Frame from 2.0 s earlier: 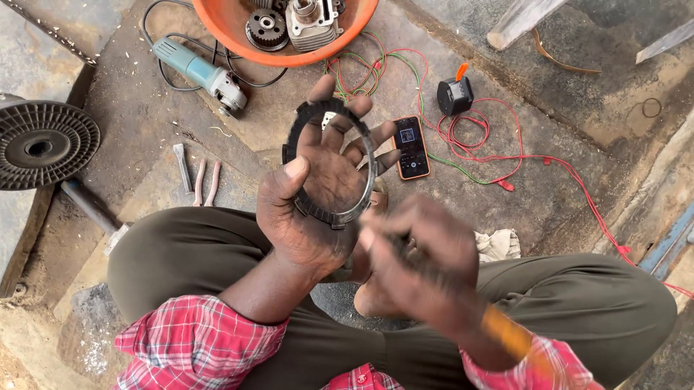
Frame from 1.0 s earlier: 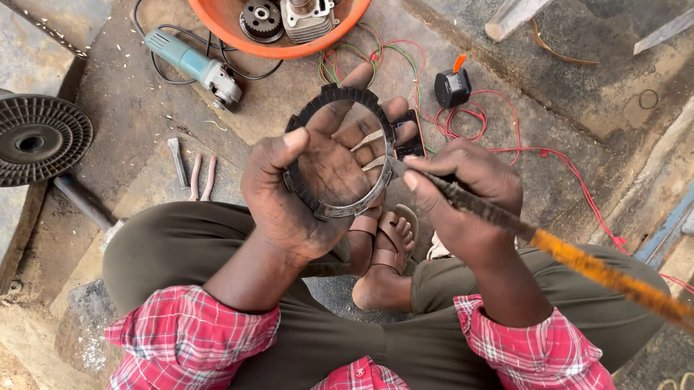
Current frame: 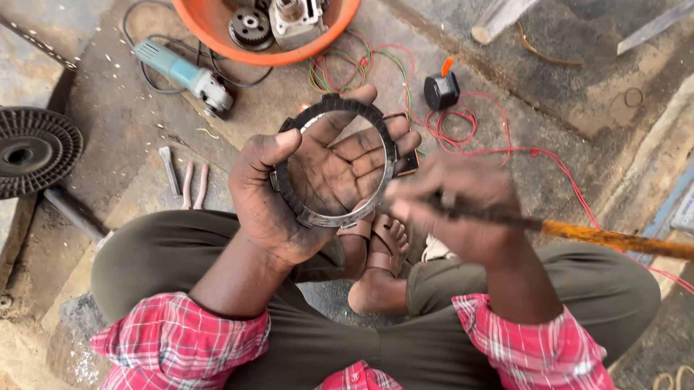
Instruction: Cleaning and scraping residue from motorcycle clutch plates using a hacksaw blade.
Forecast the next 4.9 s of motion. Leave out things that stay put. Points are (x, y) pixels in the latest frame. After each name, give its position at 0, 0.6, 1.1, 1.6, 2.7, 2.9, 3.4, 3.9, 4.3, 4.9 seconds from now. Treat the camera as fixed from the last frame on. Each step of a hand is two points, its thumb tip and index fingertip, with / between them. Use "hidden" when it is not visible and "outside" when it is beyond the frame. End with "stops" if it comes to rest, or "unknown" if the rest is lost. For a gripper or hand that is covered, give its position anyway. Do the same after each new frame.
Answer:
black ring-shaped clutch plate: (335, 161) (339, 158) (327, 150) (326, 154) (313, 157) (311, 157) (316, 157) (308, 157) (307, 156) (326, 150)
orange and grey hacksaw blade: (539, 225) (537, 227) (504, 261) (473, 299) (493, 280) (491, 247) (492, 233) (485, 251) (493, 277) (453, 290)
left hand: (287, 135)/(375, 91) (294, 133)/(378, 91) (278, 132)/(349, 76) (281, 139)/(345, 82) (282, 164)/(309, 67) (288, 170)/(303, 73) (302, 182)/(301, 72) (299, 189)/(288, 72) (281, 181)/(292, 70) (275, 133)/(352, 75)
right hand: (398, 207)/(398, 191) (400, 184)/(403, 172) (370, 225)/(369, 207) (358, 220)/(361, 207) (354, 228)/(358, 217) (372, 198)/(374, 194) (372, 196)/(366, 190) (367, 210)/(365, 205) (359, 229)/(363, 221) (353, 245)/(351, 228)

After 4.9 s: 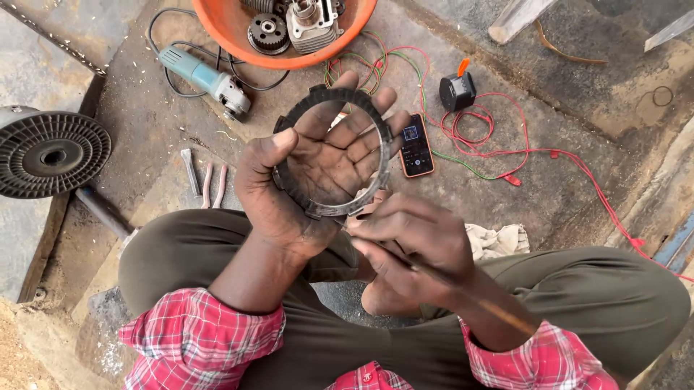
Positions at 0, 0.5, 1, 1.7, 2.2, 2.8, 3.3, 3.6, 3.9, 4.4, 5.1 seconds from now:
black ring-shaped clutch plate: (332, 151) (341, 158) (343, 167) (342, 164) (335, 150) (332, 150) (320, 157) (318, 159) stops
orange and grey hacksaw blade: (461, 290) (532, 240) (544, 250) (539, 236) (495, 282) (497, 250) (506, 249) (502, 242) (506, 272) (503, 248) (502, 220)
left hand: (281, 135)/(357, 76) (300, 137)/(380, 92) (307, 131)/(391, 109) (304, 128)/(385, 104) (300, 138)/(354, 78) (296, 151)/(334, 74) (311, 184)/(298, 78) (307, 180)/(296, 78) (297, 184)/(291, 78) (296, 185)/(287, 80) (298, 180)/(293, 79)
right hand: (360, 245)/(358, 228) (408, 173)/(416, 164) (414, 182)/(419, 167) (408, 185)/(409, 176) (375, 216)/(381, 208) (385, 192)/(383, 182) (379, 217)/(373, 205) (381, 201)/(376, 192) (374, 224)/(371, 212) (377, 213)/(375, 204) (381, 219)/(374, 211)

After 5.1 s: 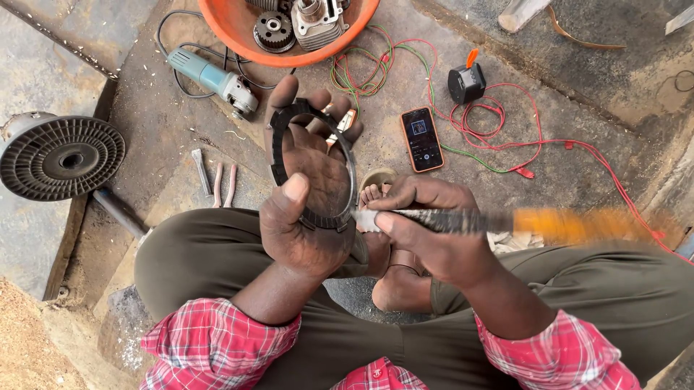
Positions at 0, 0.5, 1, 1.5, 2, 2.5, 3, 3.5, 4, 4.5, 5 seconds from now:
black ring-shaped clutch plate: (313, 165) (317, 164) (325, 153) (348, 146) (345, 149) (348, 149) (358, 159) (364, 160) (367, 160) (356, 153) (355, 152)
orange and grey hacksaw blade: (510, 221) (511, 205) (533, 197) (497, 288) (515, 284) (494, 291) (529, 263) (528, 249) (530, 234) (524, 239) (520, 230)
left hand: (297, 186)/(293, 84) (303, 187)/(298, 86) (282, 160)/(313, 68) (295, 132)/(365, 90) (279, 116)/(368, 106) (286, 118)/(368, 108) (304, 121)/(384, 115) (317, 127)/(393, 119) (329, 147)/(398, 118) (307, 139)/(381, 105) (301, 141)/(371, 101)
right hand: (385, 221)/(378, 213) (387, 214)/(382, 209) (409, 201)/(403, 192) (379, 220)/(373, 200) (398, 216)/(402, 208) (394, 210)/(400, 207) (405, 189)/(409, 178) (397, 197)/(400, 191) (401, 189)/(399, 185) (401, 194)/(396, 192) (400, 194)/(399, 194)

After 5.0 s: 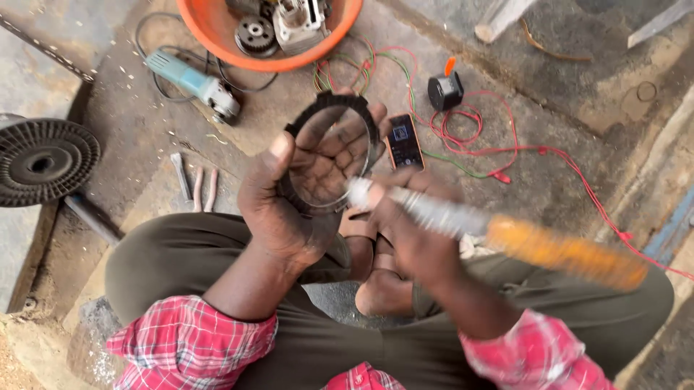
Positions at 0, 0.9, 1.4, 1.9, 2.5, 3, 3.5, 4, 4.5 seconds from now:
black ring-shaped clutch plate: (330, 153) (326, 157) (321, 154) (306, 150) (306, 160) (303, 145) (314, 129) (308, 134) (303, 145)
orange and grey hacksaw blade: (490, 230) (482, 208) (480, 218) (445, 295) (465, 264) (514, 242) (481, 226) (484, 254) (458, 202)
left hand: (275, 141)/(346, 104) (266, 140)/(341, 111) (263, 134)/(336, 107) (243, 132)/(305, 78) (258, 153)/(297, 79) (218, 122)/(292, 107) (222, 131)/(312, 105) (202, 134)/(310, 91) (193, 137)/(314, 95)
right hand: (376, 195)/(376, 196) (373, 201)/(364, 194) (366, 207)/(359, 202) (344, 220)/(348, 209) (353, 206)/(354, 199) (390, 195)/(389, 179) (358, 207)/(354, 194) (358, 241)/(356, 225) (389, 206)/(382, 194)

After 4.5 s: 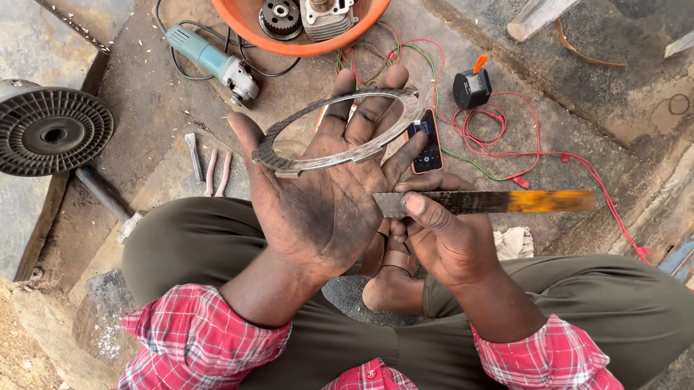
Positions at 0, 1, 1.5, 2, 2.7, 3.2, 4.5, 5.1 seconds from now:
black ring-shaped clutch plate: (339, 132) (354, 136) (341, 142) (333, 148) (334, 150) (335, 147) (361, 154) (357, 151)
orange and grey hacksaw blade: (493, 203) (549, 219) (517, 214) (485, 222) (470, 213) (478, 202) (569, 175) (574, 185)
left hand: (224, 117)/(356, 79) (265, 105)/(361, 45) (265, 138)/(335, 62) (284, 168)/(311, 66) (280, 163)/(319, 73) (276, 149)/(326, 72) (303, 94)/(395, 109) (296, 88)/(394, 103)
right hand: (418, 202)/(411, 189) (430, 185)/(431, 174) (398, 197)/(392, 190) (390, 212)/(380, 201) (387, 213)/(372, 203) (394, 195)/(379, 193) (437, 171)/(433, 158) (441, 182)/(436, 170)

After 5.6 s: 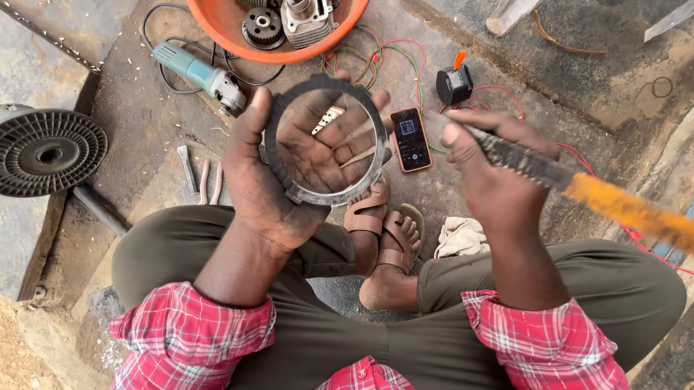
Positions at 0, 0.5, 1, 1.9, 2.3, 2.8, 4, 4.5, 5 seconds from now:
black ring-shaped clutch plate: (325, 140) (339, 138) (351, 144) (390, 205) (386, 199) (385, 198) (393, 183) (387, 180) (388, 172)
orange and grey hacksaw blade: (566, 182) (430, 150) (438, 163) (451, 179) (461, 181) (436, 198) (454, 260) (458, 272) (451, 276)
left hand: (254, 89)/(348, 84) (257, 105)/(359, 52) (278, 124)/(370, 103) (348, 169)/(423, 130) (371, 206)/(423, 117) (372, 214)/(411, 116) (396, 221)/(422, 124) (382, 217)/(416, 120) (391, 209)/(410, 121)
right hand: (448, 128)/(453, 117) (444, 160)/(422, 143) (416, 157)/(423, 129) (428, 179)/(435, 145) (437, 157)/(447, 135) (407, 173)/(412, 148) (420, 179)/(417, 168) (416, 181)/(412, 177) (406, 189)/(404, 182)

